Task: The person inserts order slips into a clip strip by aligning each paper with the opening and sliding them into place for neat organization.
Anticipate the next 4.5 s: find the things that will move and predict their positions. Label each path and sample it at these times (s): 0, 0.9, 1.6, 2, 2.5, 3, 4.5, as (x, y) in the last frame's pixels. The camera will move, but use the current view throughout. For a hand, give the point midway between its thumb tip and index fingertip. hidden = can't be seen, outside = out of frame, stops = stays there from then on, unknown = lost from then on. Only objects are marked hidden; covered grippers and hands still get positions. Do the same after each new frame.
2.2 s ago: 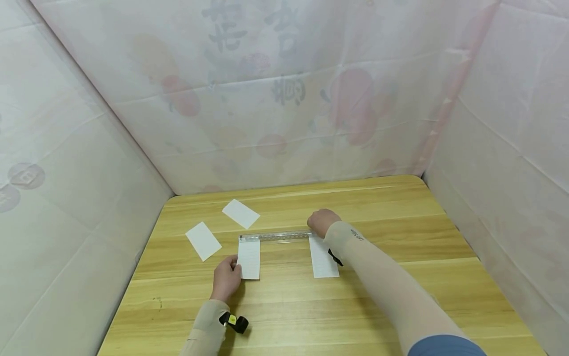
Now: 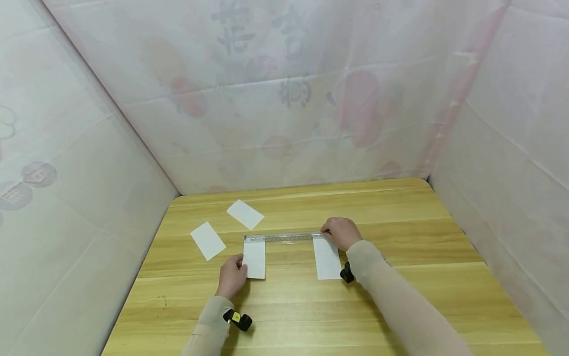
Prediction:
white paper order slip: (254, 258) (256, 259) (258, 257) (259, 257) (261, 257) (262, 257) (267, 257)
left hand: (251, 261) (253, 259) (255, 255) (256, 254) (258, 255) (259, 254) (264, 254)

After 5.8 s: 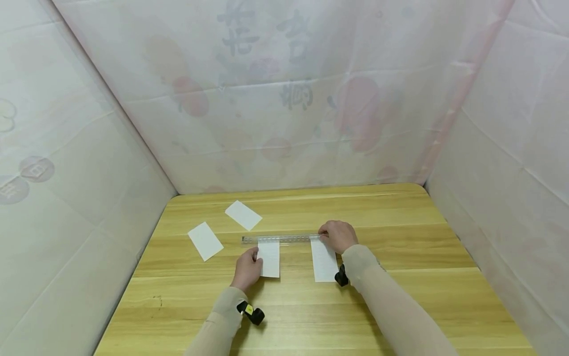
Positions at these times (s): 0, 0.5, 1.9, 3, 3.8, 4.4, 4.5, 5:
white paper order slip: (269, 257) (271, 258) (276, 258) (282, 257) (284, 257) stops
left hand: (267, 254) (268, 254) (274, 254) (280, 254) (283, 254) stops

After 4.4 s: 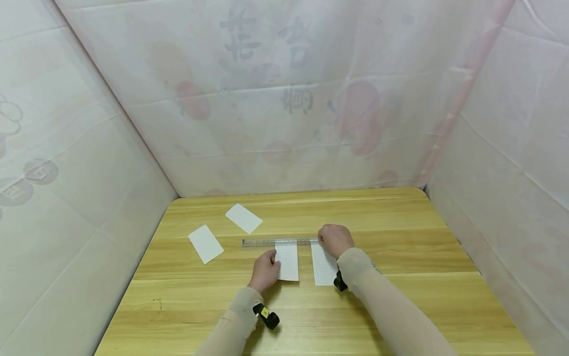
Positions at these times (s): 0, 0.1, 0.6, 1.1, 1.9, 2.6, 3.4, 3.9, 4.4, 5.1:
white paper order slip: (286, 260) (286, 260) (288, 260) (290, 260) (293, 260) (293, 260) (297, 260) stops
left hand: (285, 257) (285, 257) (287, 257) (288, 257) (291, 256) (292, 256) (295, 256) stops

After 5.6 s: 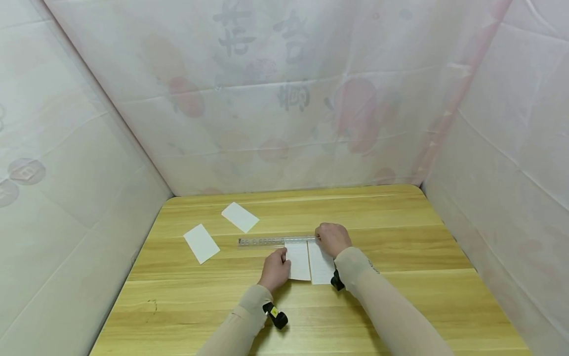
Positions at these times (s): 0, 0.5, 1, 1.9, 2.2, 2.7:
left hand: (296, 255) (290, 252) (306, 271) (306, 271) unknown

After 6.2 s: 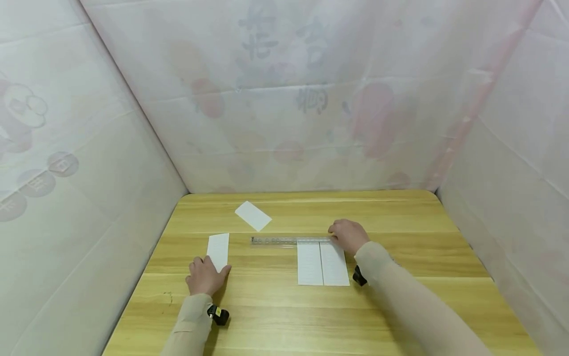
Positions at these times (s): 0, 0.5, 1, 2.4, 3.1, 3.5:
white paper order slip: (217, 254) (218, 255) (219, 256) (224, 255) (236, 252) (224, 260)
left hand: (226, 267) (225, 269) (222, 266) (226, 266) (246, 257) (238, 270)

